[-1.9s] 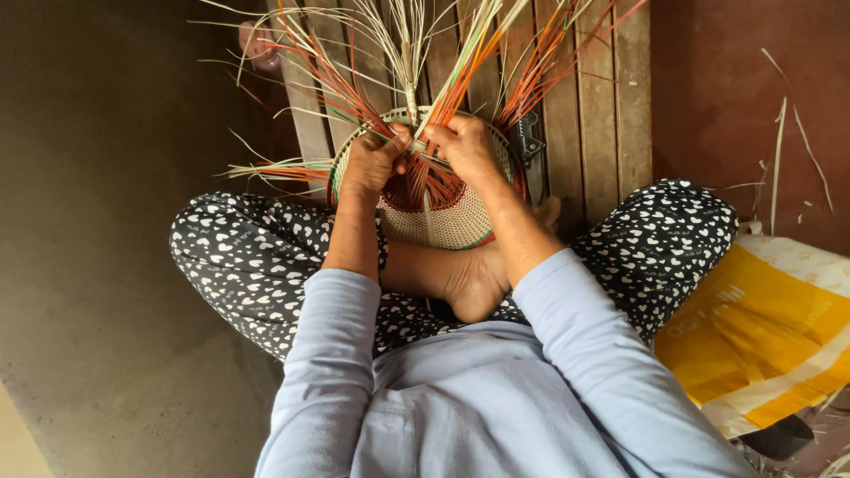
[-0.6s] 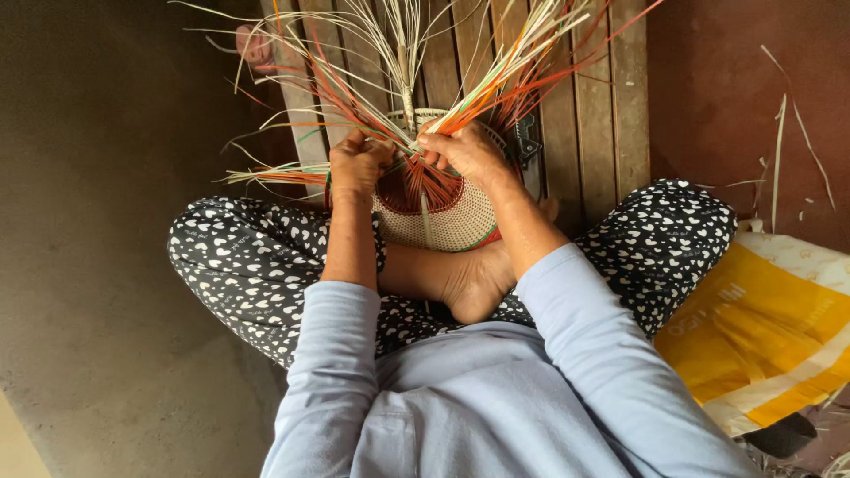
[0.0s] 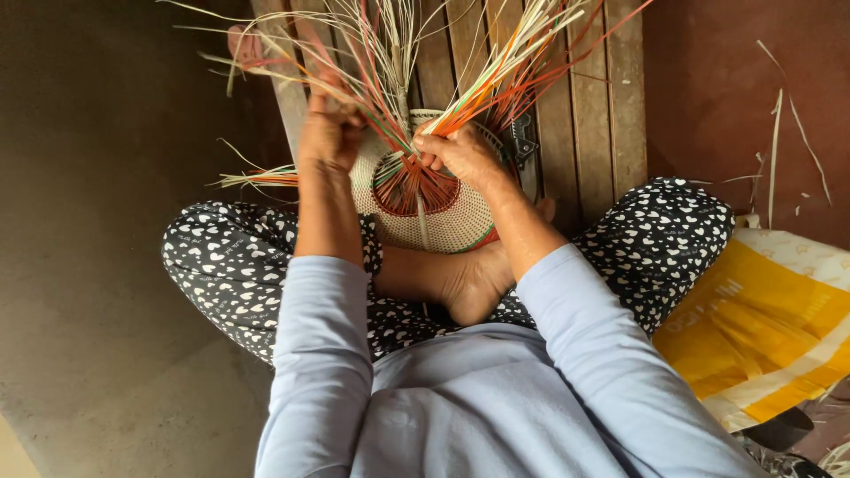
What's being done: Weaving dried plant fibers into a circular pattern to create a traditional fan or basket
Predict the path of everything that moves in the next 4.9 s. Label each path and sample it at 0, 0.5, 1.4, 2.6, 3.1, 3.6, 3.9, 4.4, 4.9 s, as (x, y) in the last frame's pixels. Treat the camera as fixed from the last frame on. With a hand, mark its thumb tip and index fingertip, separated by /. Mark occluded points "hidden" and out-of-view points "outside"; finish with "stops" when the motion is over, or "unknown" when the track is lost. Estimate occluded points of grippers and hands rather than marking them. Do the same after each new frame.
left hand: (344, 96)/(330, 73) (364, 142)/(362, 142) (349, 102)/(345, 100) (389, 135)/(391, 134) (404, 155)/(383, 123) (403, 133)/(393, 150) (415, 128)/(404, 137) (415, 148)/(411, 138) (404, 138)/(403, 131)
right hand: (414, 139)/(413, 135) (409, 139)/(411, 134) (413, 140)/(414, 137) (414, 141)/(414, 135) (414, 141)/(415, 136) (414, 139)/(416, 134) (416, 135)/(416, 130) (417, 124)/(419, 125) (411, 157)/(421, 152)

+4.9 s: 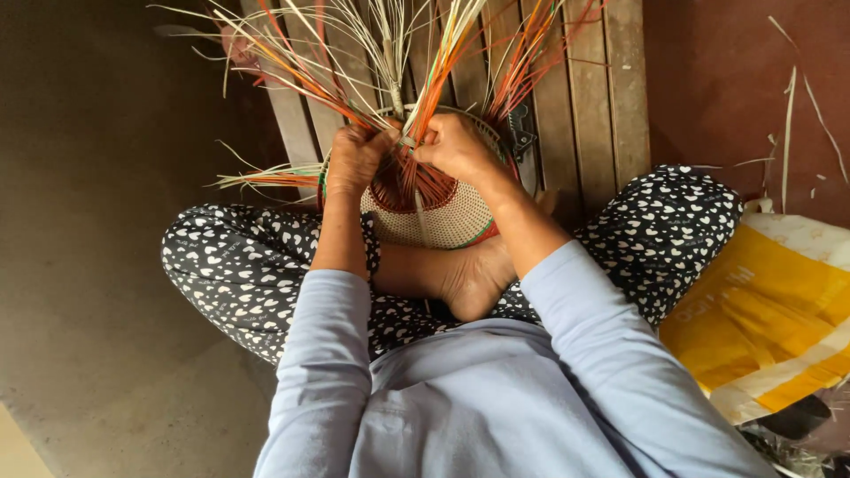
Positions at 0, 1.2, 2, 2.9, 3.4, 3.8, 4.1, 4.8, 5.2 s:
right hand: (407, 153)/(418, 148) (412, 153)/(420, 144) (418, 141)/(425, 142) (402, 140)/(415, 138) (412, 138)/(422, 139) (417, 133)/(432, 142) (406, 133)/(426, 133) (414, 124)/(423, 122) (418, 122)/(424, 120)

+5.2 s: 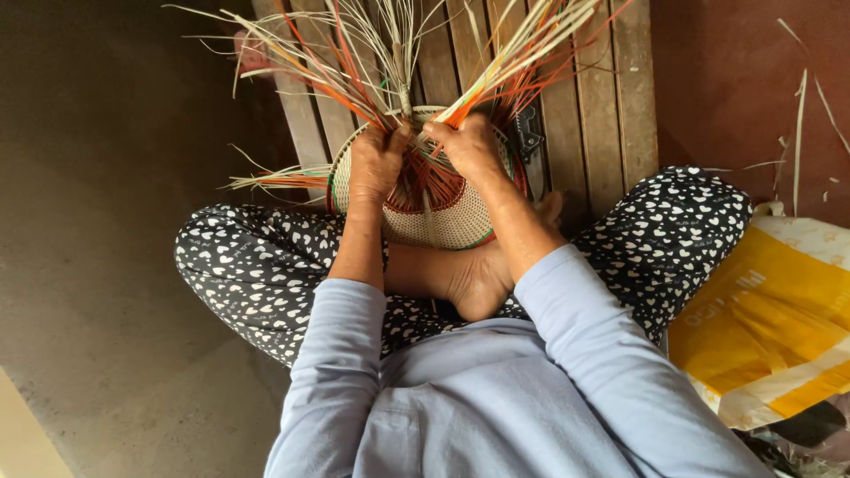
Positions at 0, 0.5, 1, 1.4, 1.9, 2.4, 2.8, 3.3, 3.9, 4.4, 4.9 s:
left hand: (411, 128)/(410, 128) (415, 131)/(413, 131) (418, 134)/(412, 139) (419, 137)/(415, 129) (421, 142)/(424, 133) (422, 141)/(417, 140) (420, 144)/(421, 140) (419, 144)/(418, 139) (418, 139)/(418, 137) (417, 133)/(418, 134) (421, 130)/(419, 126)
right hand: (426, 125)/(431, 123) (427, 127)/(431, 122) (427, 116)/(432, 114) (427, 136)/(439, 137) (419, 110)/(438, 125) (426, 150)/(438, 146) (430, 129)/(436, 140) (431, 134)/(436, 141) (424, 138)/(430, 144) (431, 93)/(427, 96) (447, 124)/(434, 118)

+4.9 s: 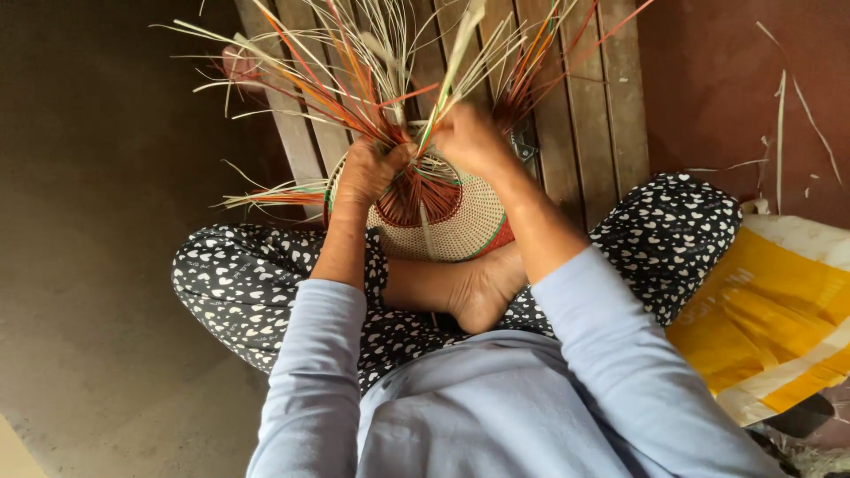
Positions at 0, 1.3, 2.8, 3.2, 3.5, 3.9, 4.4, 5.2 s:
left hand: (415, 145)/(413, 140) (406, 133)/(405, 139) (406, 137)/(406, 136) (404, 136)/(403, 136) stops
right hand: (441, 138)/(427, 133) (404, 150)/(419, 142) (427, 125)/(426, 138) (430, 175)/(428, 157) (416, 151)/(419, 160) (416, 150)/(414, 154) (416, 150)/(423, 152) (423, 148)/(430, 155)

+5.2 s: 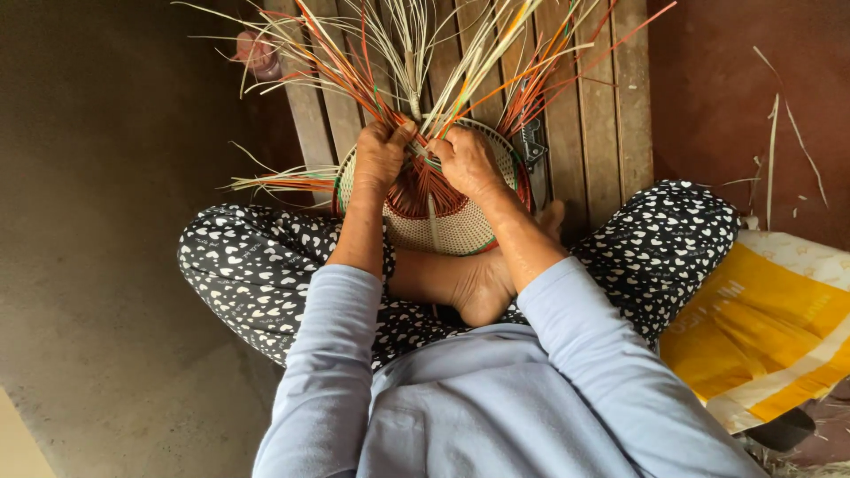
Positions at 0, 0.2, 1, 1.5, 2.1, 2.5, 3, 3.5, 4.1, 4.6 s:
left hand: (414, 122)/(411, 127) (415, 121)/(412, 126) (417, 119)/(415, 129) (412, 116)/(408, 130) (425, 132)/(403, 105) (404, 111)/(378, 71) (401, 153)/(406, 143) (410, 145)/(400, 141) (404, 144)/(402, 143) (415, 130)/(431, 130)
right hand: (434, 140)/(439, 148) (431, 131)/(439, 145) (421, 119)/(424, 123) (419, 135)/(420, 135) (427, 139)/(419, 133) (419, 151)/(411, 152) (419, 149)/(421, 144) (413, 157)/(418, 150) (411, 146)/(409, 138) (405, 160)/(409, 144)

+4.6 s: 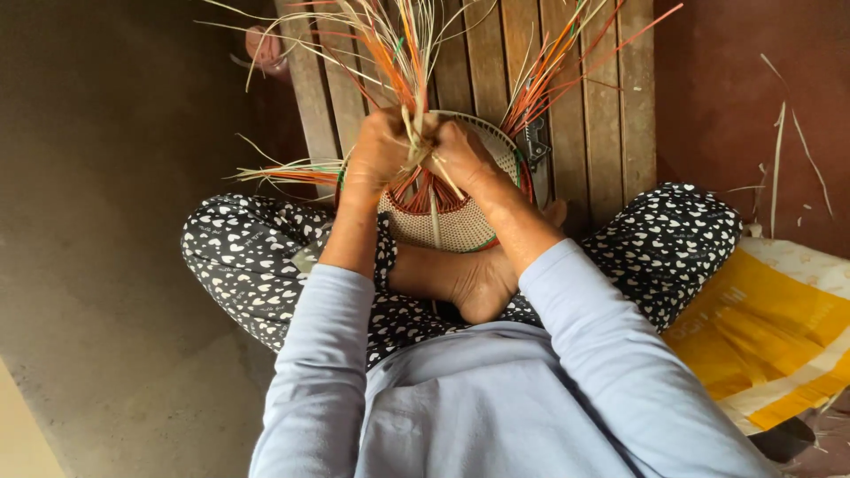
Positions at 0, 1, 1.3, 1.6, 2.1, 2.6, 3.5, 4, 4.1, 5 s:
left hand: (421, 128)/(436, 129) (423, 147)/(424, 137) (427, 149)/(419, 132) (440, 143)/(428, 132) (436, 149)/(417, 143) (442, 137)/(426, 138) (449, 149)/(437, 131) (436, 141)/(431, 130) (432, 137)/(429, 129) (425, 129)/(422, 124)
right hand: (410, 158)/(414, 143) (426, 132)/(431, 124) (427, 124)/(428, 122) (427, 125)/(429, 121) (430, 127)/(430, 121) (430, 124)/(430, 119) (437, 122)/(437, 116) (437, 100)/(438, 102) (442, 88)/(444, 87) (432, 138)/(435, 143)

